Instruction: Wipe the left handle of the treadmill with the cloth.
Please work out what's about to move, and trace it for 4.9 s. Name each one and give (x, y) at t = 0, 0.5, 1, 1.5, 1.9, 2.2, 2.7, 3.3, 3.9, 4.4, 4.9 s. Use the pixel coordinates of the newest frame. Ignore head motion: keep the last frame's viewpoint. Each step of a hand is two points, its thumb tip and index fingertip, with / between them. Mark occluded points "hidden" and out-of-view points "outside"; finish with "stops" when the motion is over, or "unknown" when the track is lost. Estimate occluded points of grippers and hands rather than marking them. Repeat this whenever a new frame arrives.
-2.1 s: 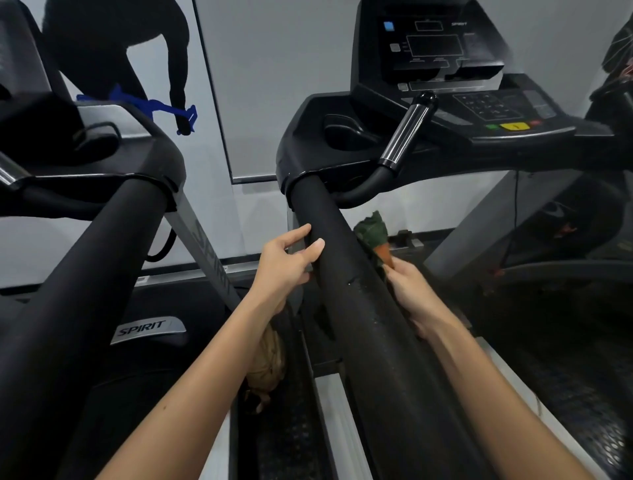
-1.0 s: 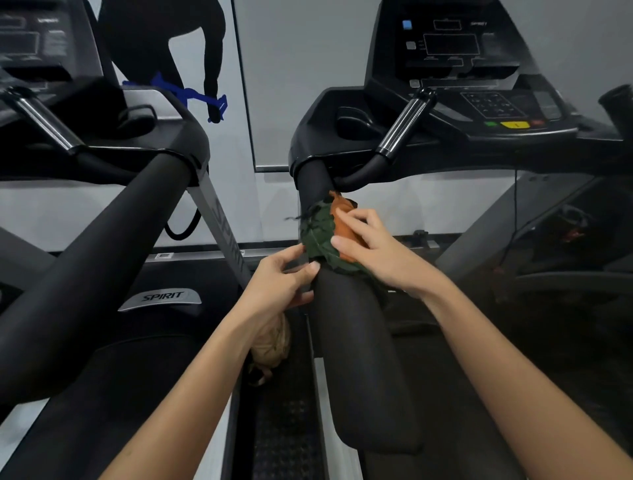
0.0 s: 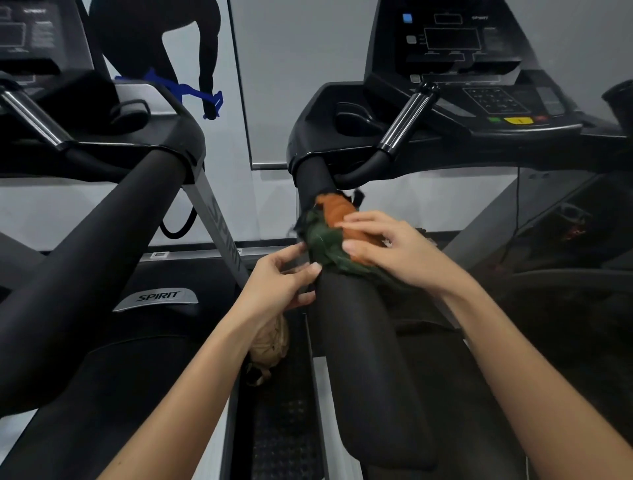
green and orange cloth: (336, 234) (375, 255) (368, 242) (344, 232) (373, 273) (357, 258) (371, 244) (367, 243) (330, 231) (333, 234) (365, 274)
left hand: (320, 265)/(323, 243) (322, 262)/(317, 235) (321, 263)/(318, 235) (322, 263)/(317, 235) (321, 264)/(318, 237) (319, 266)/(318, 240) (322, 262)/(317, 237) (321, 264)/(316, 237) (316, 270)/(321, 245) (307, 265)/(318, 241) (395, 278)/(377, 232)
right hand: (340, 244)/(329, 227) (373, 274)/(364, 268) (359, 262)/(350, 254) (350, 240)/(345, 217) (369, 284)/(361, 264) (363, 279)/(356, 264) (366, 262)/(359, 251) (369, 256)/(365, 240) (318, 244)/(315, 218) (336, 264)/(326, 243) (419, 227)/(402, 212)

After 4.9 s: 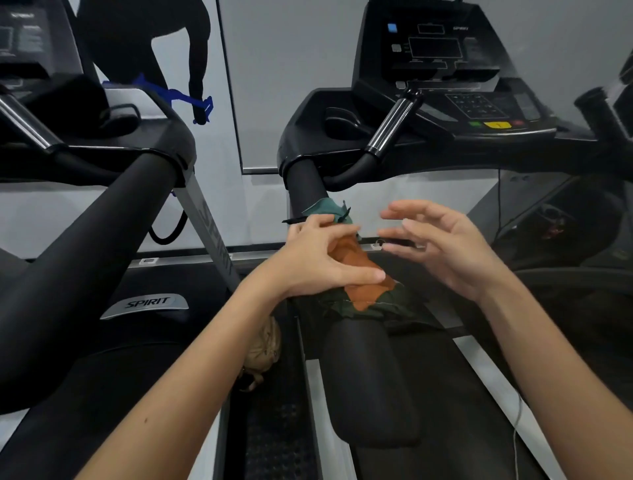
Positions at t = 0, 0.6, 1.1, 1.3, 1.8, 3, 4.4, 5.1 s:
green and orange cloth: (354, 269) (321, 233) (334, 240) (305, 234) (323, 244) (318, 265) (308, 276) (308, 282)
left hand: (382, 272)/(365, 229) (309, 238)/(318, 217) (334, 243)/(339, 238) (294, 249)/(304, 246) (327, 249)/(329, 238) (321, 286)/(311, 256) (314, 292)/(317, 272) (316, 297)/(319, 274)
right hand: (404, 223)/(387, 209) (369, 236)/(357, 221) (357, 266)/(341, 249) (359, 270)/(346, 247) (357, 268)/(341, 249) (357, 265)/(345, 247) (358, 269)/(348, 251) (367, 287)/(355, 266)

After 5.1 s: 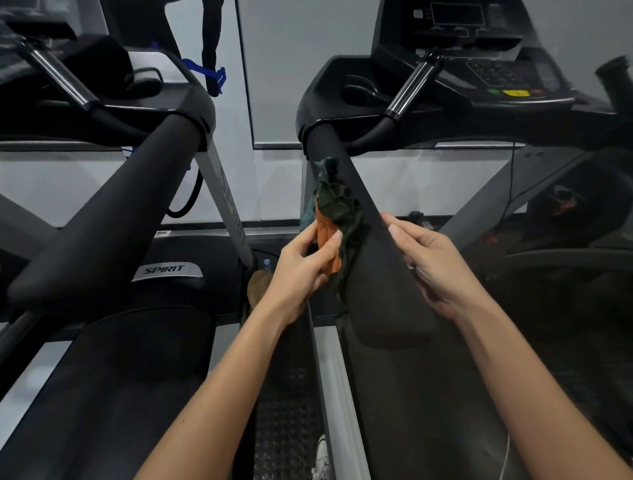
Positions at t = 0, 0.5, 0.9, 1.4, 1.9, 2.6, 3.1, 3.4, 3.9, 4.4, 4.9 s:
green and orange cloth: (333, 224) (346, 254) (345, 247) (371, 262) (360, 211) (371, 219) (369, 221) (392, 262) (387, 248) (378, 229) (388, 253)
left hand: (341, 236)/(342, 218) (364, 273)/(363, 259) (356, 253)/(357, 240) (377, 308)/(383, 240) (367, 225)/(356, 204) (379, 238)/(377, 216) (378, 243)/(365, 219) (398, 297)/(385, 264) (397, 288)/(384, 248) (386, 253)/(363, 233) (390, 279)/(382, 249)
right hand: (387, 229)/(375, 213) (387, 227)/(375, 214) (389, 228)/(375, 217) (398, 306)/(367, 243) (378, 221)/(375, 205) (387, 237)/(386, 222) (385, 239)/(383, 216) (421, 290)/(407, 267) (421, 289)/(402, 253) (397, 252)/(399, 241) (418, 278)/(400, 240)

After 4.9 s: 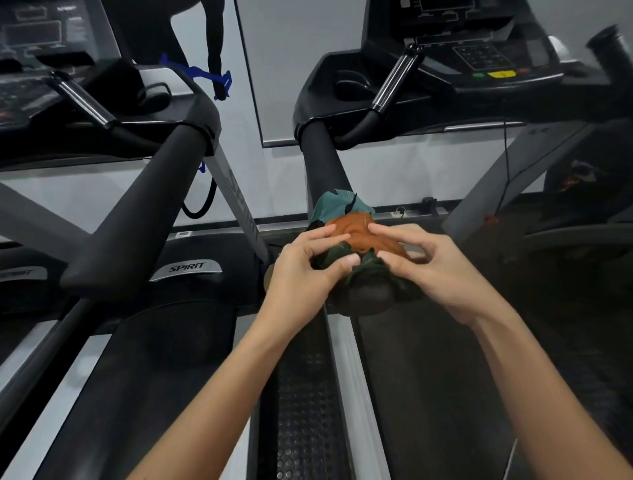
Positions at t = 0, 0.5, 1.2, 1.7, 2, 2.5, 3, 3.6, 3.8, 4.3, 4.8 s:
green and orange cloth: (354, 236) (341, 194) (328, 157) (341, 194) (340, 188) (348, 208) (332, 169) (319, 131) (318, 128) (348, 78) (369, 37)
left hand: (358, 257)/(353, 232) (338, 205)/(335, 192) (325, 169)/(321, 159) (346, 225)/(339, 195) (343, 211)/(335, 197) (354, 238)/(348, 214) (329, 184)/(322, 174) (314, 141)/(310, 134) (313, 134)/(309, 129) (339, 87)/(338, 80) (357, 54)/(356, 38)
right hand: (375, 253)/(365, 223) (356, 203)/(351, 186) (339, 168)/(336, 155) (353, 226)/(349, 200) (350, 209)/(349, 193) (363, 239)/(357, 211) (342, 182)/(341, 171) (326, 139)/(326, 132) (326, 134)/(326, 129) (354, 79)/(350, 74) (378, 34)/(370, 29)

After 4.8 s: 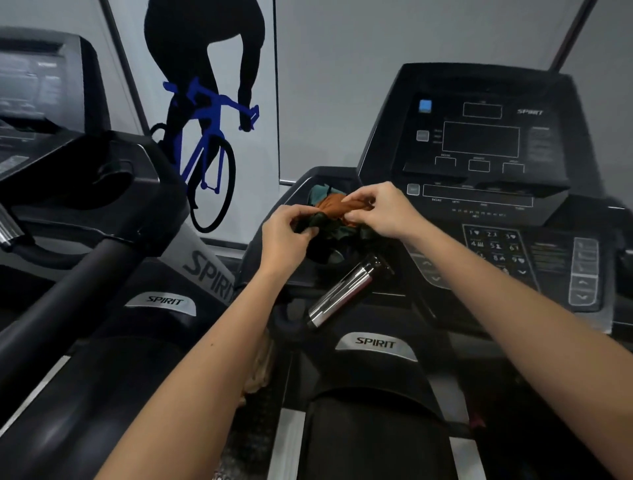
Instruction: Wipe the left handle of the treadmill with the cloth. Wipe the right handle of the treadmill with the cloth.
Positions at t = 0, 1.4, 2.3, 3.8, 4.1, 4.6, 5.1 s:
green and orange cloth: (334, 211) (304, 244) (325, 245) (330, 242) (324, 249) (314, 228) (315, 233)
left hand: (314, 228)/(318, 209) (278, 236)/(284, 220) (292, 229)/(294, 217) (293, 228)/(294, 215) (292, 228)/(293, 215) (285, 231)/(292, 211) (281, 231)/(291, 211)
right hand: (344, 214)/(340, 199) (299, 259)/(306, 243) (321, 273)/(326, 278) (317, 264)/(325, 263) (315, 257)/(321, 270) (299, 230)/(296, 228) (305, 237)/(303, 235)

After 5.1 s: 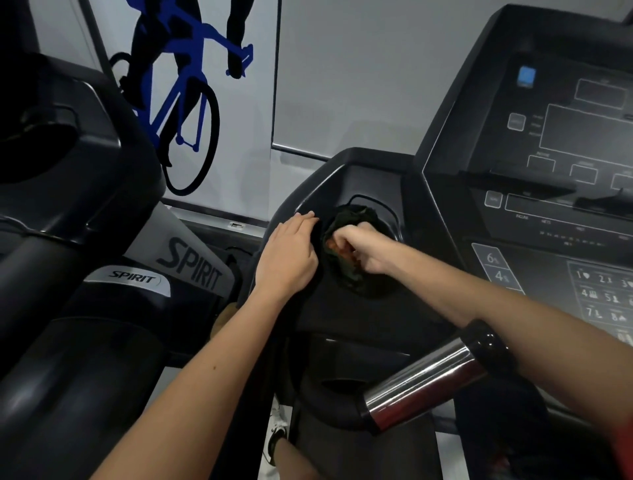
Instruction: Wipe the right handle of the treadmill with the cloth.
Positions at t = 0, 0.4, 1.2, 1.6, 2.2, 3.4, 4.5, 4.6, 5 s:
green and orange cloth: (348, 245) (376, 276) (367, 259) (367, 254) (354, 275) (341, 260) (345, 281) (350, 291) (375, 232)
left hand: (302, 239)/(315, 210) (303, 236)/(314, 211) (304, 235)/(314, 212) (305, 236)/(315, 212) (306, 234)/(314, 211) (294, 215)/(303, 208) (320, 226)/(321, 218) (324, 230)/(322, 218) (327, 241)/(317, 209)
right hand: (335, 250)/(331, 247) (387, 294)/(377, 296) (376, 279)/(373, 291) (356, 285)/(348, 276) (358, 292)/(358, 302) (332, 286)/(321, 257) (344, 301)/(332, 283) (372, 302)/(352, 304) (390, 256)/(386, 249)

